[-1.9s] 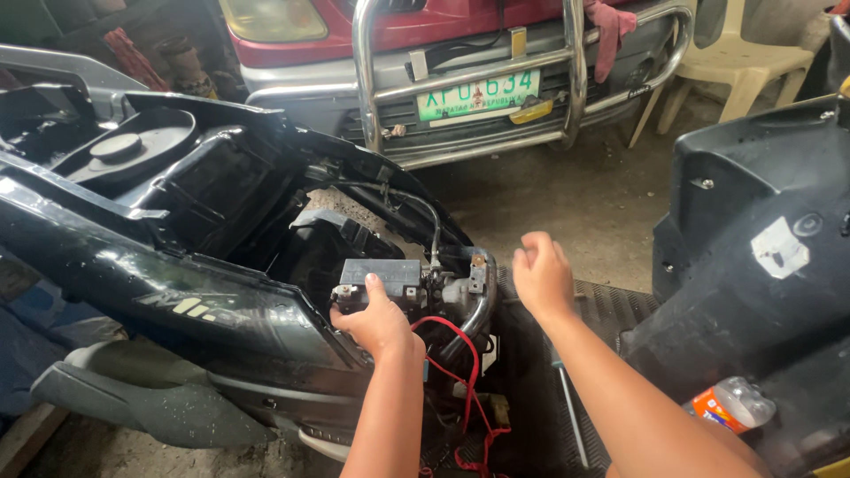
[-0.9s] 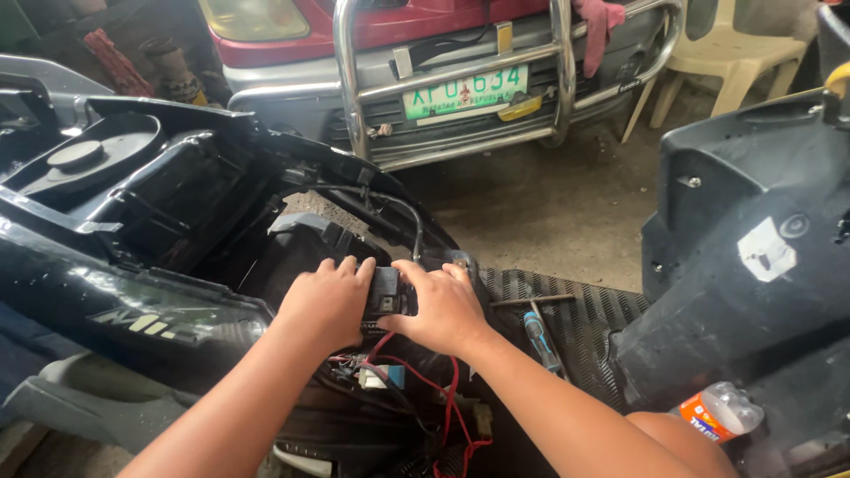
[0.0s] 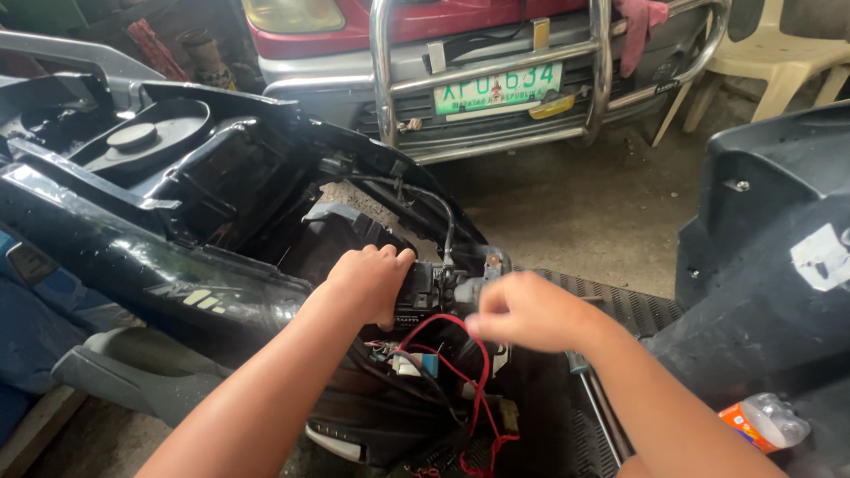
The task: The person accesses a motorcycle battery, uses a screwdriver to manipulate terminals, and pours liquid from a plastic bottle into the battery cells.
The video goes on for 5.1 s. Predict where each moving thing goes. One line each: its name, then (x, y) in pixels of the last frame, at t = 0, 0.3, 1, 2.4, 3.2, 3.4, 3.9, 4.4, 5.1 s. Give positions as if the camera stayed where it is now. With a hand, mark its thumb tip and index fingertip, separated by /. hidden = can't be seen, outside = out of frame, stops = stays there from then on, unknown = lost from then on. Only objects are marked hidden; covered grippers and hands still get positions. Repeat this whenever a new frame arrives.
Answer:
black motorcycle battery: (413, 292) (409, 293) (414, 291) (414, 286) (418, 285) (418, 285) (419, 286) (421, 275) (410, 303)
red battery cable with fuse holder: (481, 385) (481, 385) (484, 397) (493, 334) (477, 339) (469, 337) (439, 330) (446, 325) (428, 327)
left hand: (381, 327)/(400, 266) (383, 333)/(398, 265) (386, 332)/(399, 264) (393, 327)/(414, 240) (396, 325)/(413, 239) (396, 326)/(413, 240) (395, 324)/(410, 242) (426, 305)/(408, 238) (419, 315)/(410, 246)
right hand: (478, 331)/(494, 332) (514, 422)/(521, 410) (503, 427)/(484, 416) (489, 302)/(496, 278) (484, 308)/(479, 293) (474, 310)/(476, 296) (439, 300)/(439, 283) (447, 294)/(445, 274) (427, 311)/(423, 288)

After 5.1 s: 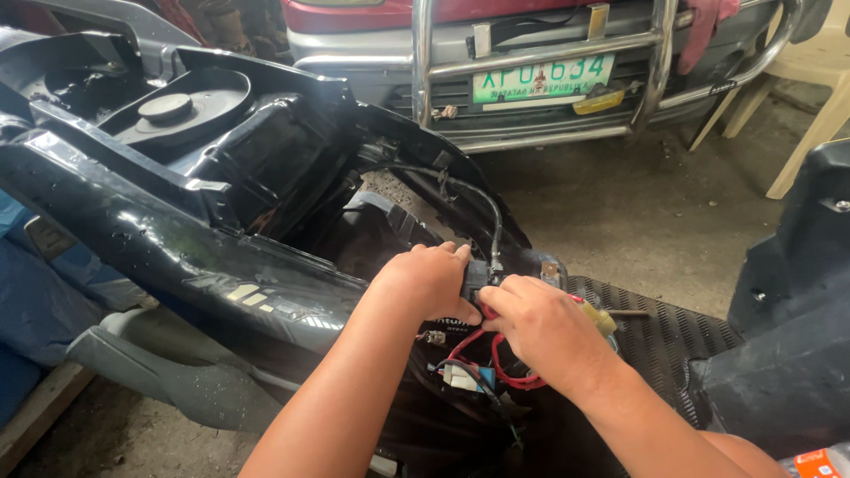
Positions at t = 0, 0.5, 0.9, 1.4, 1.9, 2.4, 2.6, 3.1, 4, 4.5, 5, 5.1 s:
red battery cable with fuse holder: (497, 348) (484, 341) (479, 335) (482, 330) (520, 335) (513, 336) (515, 334) (522, 338) (508, 345) (502, 345) (486, 336) (486, 337)
left hand: (472, 327)/(461, 249) (470, 323)/(462, 245) (473, 307)/(463, 245) (478, 289)/(468, 246) (477, 291)/(470, 244) (461, 289)/(468, 244) (461, 289)/(469, 245) (465, 286)/(469, 244) (470, 297)/(467, 258) (479, 299)/(471, 250) (475, 304)/(474, 267) (472, 301)/(471, 270)
right hand: (488, 327)/(486, 300) (489, 320)/(484, 310) (492, 320)/(486, 306) (482, 329)/(482, 301) (557, 274)/(561, 252) (681, 431)/(687, 426) (676, 446)/(682, 437) (668, 339)/(673, 335) (491, 292)/(483, 290) (504, 280)/(496, 275) (474, 339)/(483, 307) (478, 338)/(489, 312)

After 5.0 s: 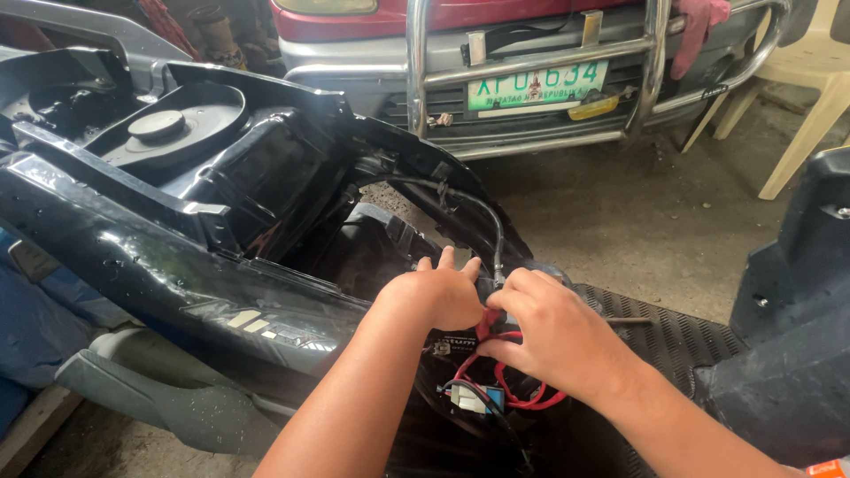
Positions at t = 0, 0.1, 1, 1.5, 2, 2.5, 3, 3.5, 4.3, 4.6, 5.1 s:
black motorcycle battery: (456, 339) (455, 339) (459, 339) (460, 337) (459, 333) (412, 277) stops
red battery cable with fuse holder: (494, 352) (494, 352) (489, 351) (492, 348) (492, 339) (501, 343) (506, 346) (509, 354) (531, 349) stops
left hand: (480, 318)/(478, 279) (477, 314)/(475, 281) (471, 309)/(473, 260) (475, 310)/(473, 257) (487, 306)/(480, 258) (482, 293)/(470, 272) (468, 307)/(482, 299) (476, 313)/(480, 304) (490, 324)/(484, 309) (506, 333)/(493, 311) (503, 342)/(491, 315)
right hand: (484, 357)/(493, 324) (488, 357)/(498, 329) (489, 353)/(497, 336) (494, 348)/(501, 336) (490, 348)/(495, 305) (494, 325)/(501, 302) (495, 329)/(500, 307) (499, 326)/(506, 304) (516, 275)/(497, 265) (498, 280)/(488, 284) (502, 294)/(489, 292)

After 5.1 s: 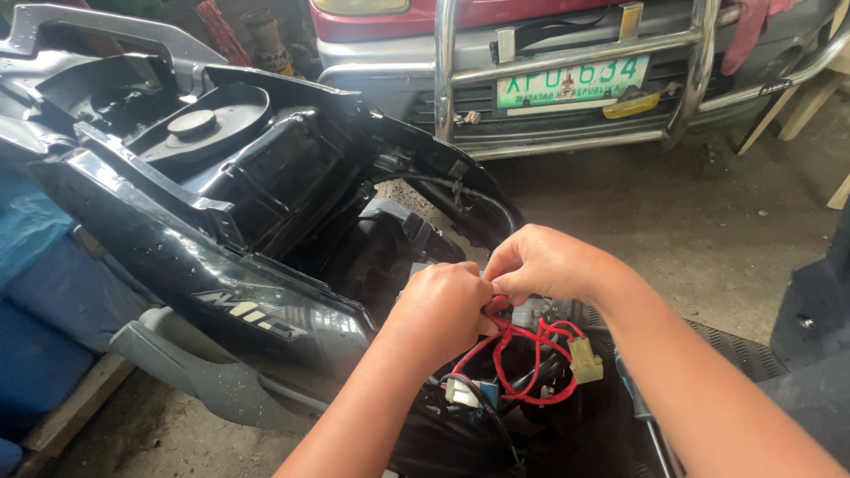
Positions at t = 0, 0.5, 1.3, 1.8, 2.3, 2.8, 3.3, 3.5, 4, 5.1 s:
red battery cable with fuse holder: (527, 348) (527, 346) (522, 343) (521, 341) (510, 343) (507, 341) (508, 341) (510, 340) (509, 343) (527, 337)
left hand: (494, 336)/(485, 309) (469, 306)/(474, 305) (473, 305)/(468, 303) (476, 299)/(471, 300) (472, 305)/(471, 298) (469, 295)/(473, 292) (465, 289)/(471, 279) (464, 288)/(472, 277) (465, 291)/(472, 284) (473, 300)/(475, 296)
right hand: (498, 289)/(487, 286) (498, 291)/(486, 291) (492, 280)/(482, 280) (514, 273)/(502, 267) (497, 320)/(502, 302) (500, 311)/(507, 304) (496, 306)/(504, 301) (499, 303)/(504, 298) (499, 307)/(497, 300) (501, 279)/(488, 276)

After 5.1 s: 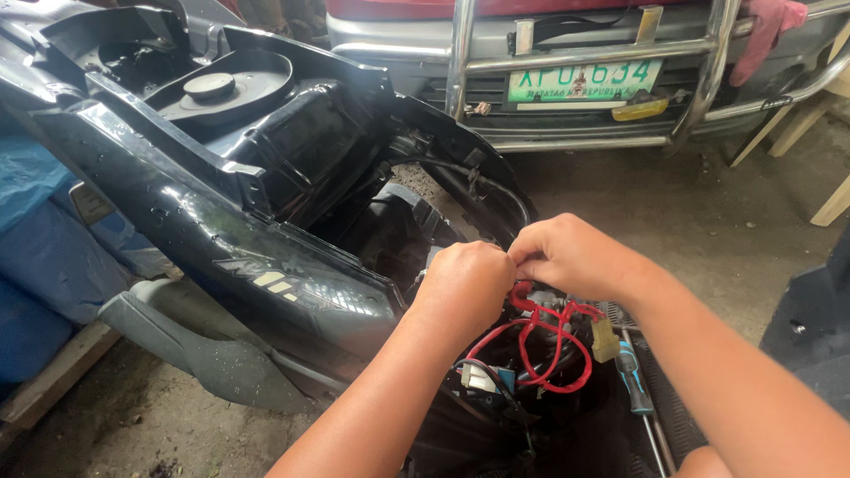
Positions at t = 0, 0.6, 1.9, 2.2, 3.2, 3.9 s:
blue-handled screwdriver: (644, 412) (644, 412) (644, 412) (644, 412) (641, 133) (582, 151)
right hand: (522, 273)/(508, 268) (517, 282)/(508, 280) (562, 227)/(564, 228) (603, 339)/(622, 325) (705, 66)/outside (605, 90)/(628, 14)

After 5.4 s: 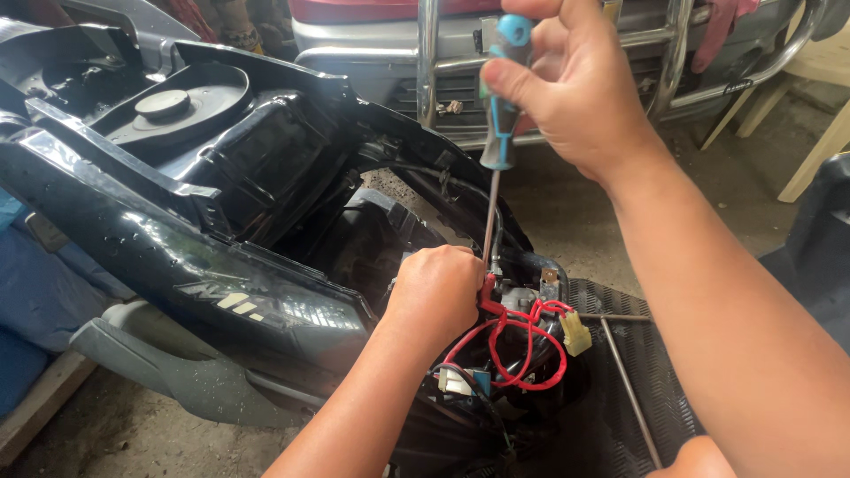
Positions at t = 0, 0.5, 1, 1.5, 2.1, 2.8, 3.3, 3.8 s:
blue-handled screwdriver: (498, 157) (502, 160) (510, 165) (504, 161) (518, 161) stops
right hand: (492, 70)/(515, 10) (509, 51)/(508, 45) (501, 55)/(512, 43) (505, 61)/(515, 16) (487, 67)/(520, 7) (489, 65)/(520, 5) (495, 65)/(517, 9) (512, 57)/(521, 10)

